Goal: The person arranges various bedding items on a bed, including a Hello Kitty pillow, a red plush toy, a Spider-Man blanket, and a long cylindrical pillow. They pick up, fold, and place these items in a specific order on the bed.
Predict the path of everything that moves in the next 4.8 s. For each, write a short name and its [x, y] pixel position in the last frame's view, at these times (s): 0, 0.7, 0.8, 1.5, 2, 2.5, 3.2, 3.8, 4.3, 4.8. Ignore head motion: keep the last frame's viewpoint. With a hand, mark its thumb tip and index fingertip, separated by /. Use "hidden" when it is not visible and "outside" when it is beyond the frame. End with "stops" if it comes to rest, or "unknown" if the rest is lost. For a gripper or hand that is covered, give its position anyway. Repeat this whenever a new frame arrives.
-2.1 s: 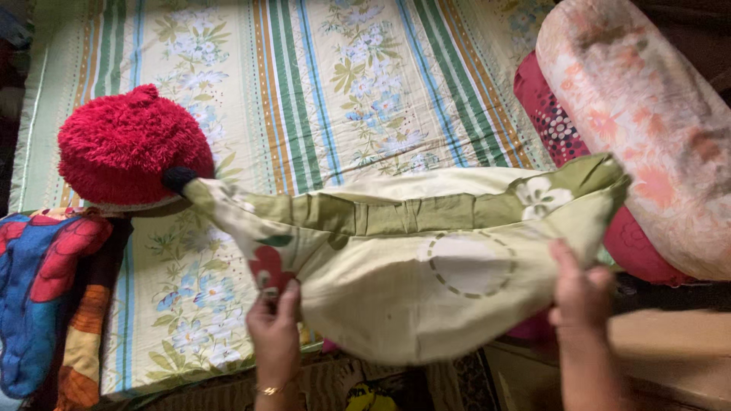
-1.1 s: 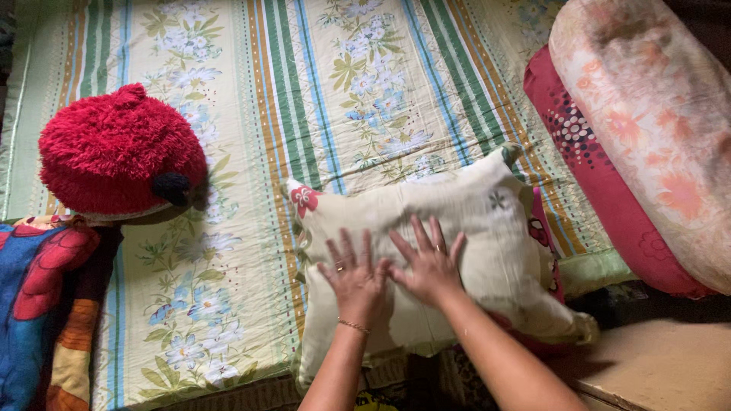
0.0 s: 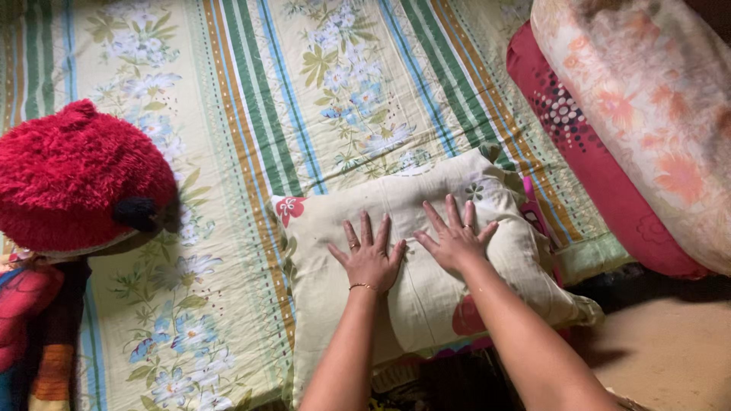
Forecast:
pale green floral pillow: [413, 263] [415, 263] [416, 261] [405, 273] [413, 262] [408, 258] [410, 270] [413, 246] [440, 256] [443, 258]
left hand: [403, 245]/[385, 218] [377, 283]/[348, 255] [396, 291]/[373, 261] [290, 274]/[303, 280] [312, 243]/[322, 248] [400, 258]/[375, 229] [395, 311]/[378, 281] [274, 301]/[249, 291] [266, 252]/[255, 245] [258, 267]/[245, 260]
right hand: [417, 236]/[428, 203] [447, 270]/[463, 232] [425, 295]/[436, 253] [499, 227]/[483, 239] [509, 218]/[486, 239] [409, 262]/[420, 225] [416, 312]/[422, 273] [561, 243]/[570, 229] [601, 178]/[619, 169] [361, 307]/[349, 248]

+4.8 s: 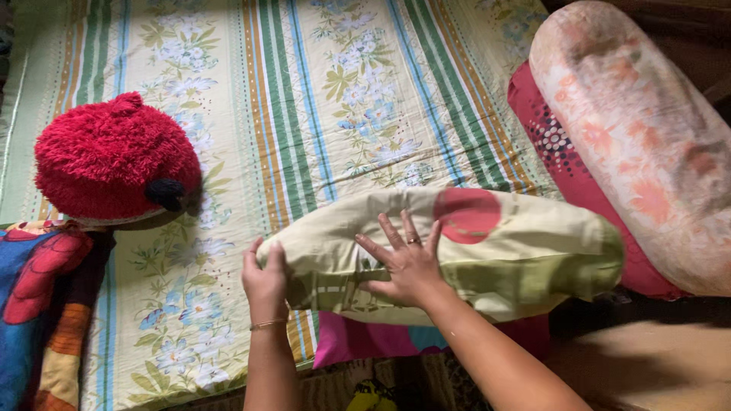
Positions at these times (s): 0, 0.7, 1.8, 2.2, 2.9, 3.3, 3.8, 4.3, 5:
pale green floral pillow: [440, 256] [423, 273] [420, 294] [426, 308] [406, 271] [408, 271] [410, 270] [408, 275] [426, 206]
left hand: [278, 244]/[266, 238] [376, 276]/[357, 243] [316, 248]/[317, 269] [332, 289]/[332, 287] [325, 280]/[296, 254] [393, 262]/[377, 234] [373, 241]/[356, 214] [310, 245]/[311, 251] [299, 243]/[315, 238]
right hand: [362, 290]/[358, 237] [452, 273]/[465, 235] [475, 235]/[490, 232] [525, 274]/[518, 270] [479, 266]/[491, 235] [399, 275]/[405, 244] [429, 245]/[442, 217] [511, 241]/[496, 248] [564, 216]/[533, 207]

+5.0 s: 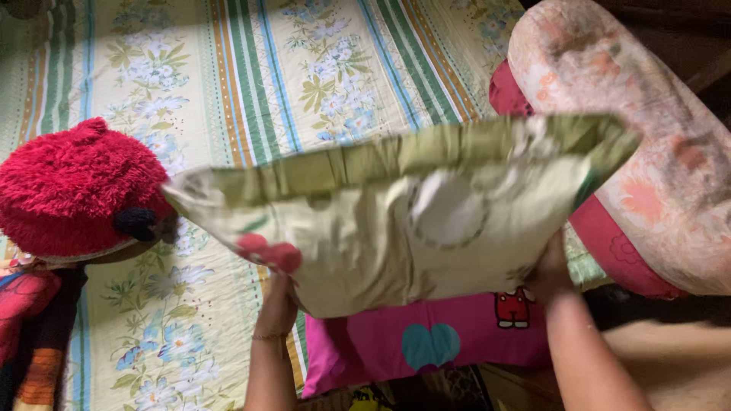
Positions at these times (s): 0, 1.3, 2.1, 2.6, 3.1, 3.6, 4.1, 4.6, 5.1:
pale green floral pillow: [409, 215] [409, 269] [412, 280] [403, 263] [400, 261] [405, 268] [395, 274] [405, 275] [407, 280]
left hand: [280, 266]/[298, 258] [358, 270]/[343, 240] [363, 304]/[344, 271] [360, 272]/[343, 244] [368, 281]/[342, 240] [358, 277]/[367, 253] [351, 277]/[349, 243] [259, 302]/[227, 311] [230, 292]/[189, 283]
right hand: [551, 215]/[519, 204] [428, 253]/[434, 213] [467, 276]/[488, 237] [456, 247]/[474, 212] [411, 276]/[401, 253] [430, 283]/[432, 239] [425, 277]/[429, 235] [520, 280]/[539, 275] [583, 234]/[590, 220]

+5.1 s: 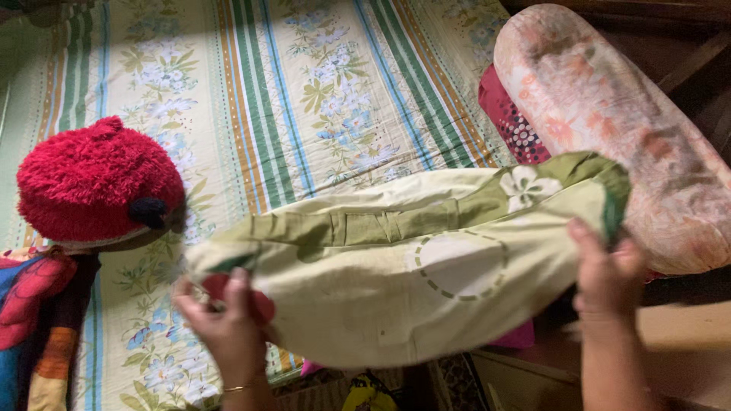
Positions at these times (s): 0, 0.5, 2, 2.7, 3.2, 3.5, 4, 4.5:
pale green floral pillow: [411, 263] [400, 278] [389, 254] [521, 148] [620, 114] [597, 139] [606, 133] [619, 124]
left hand: [244, 272]/[205, 264] [277, 222]/[246, 212] [305, 221]/[293, 224] [433, 62]/[426, 70] outside [535, 72]/[525, 52] [521, 54]/[513, 59] [617, 96]/[618, 73]
right hand: [575, 222]/[582, 209] [504, 201]/[520, 194] [480, 264]/[481, 273] [656, 191]/[637, 201] outside/[723, 203] [718, 190]/[690, 220] [730, 177]/[707, 206] [626, 111]/[650, 96]

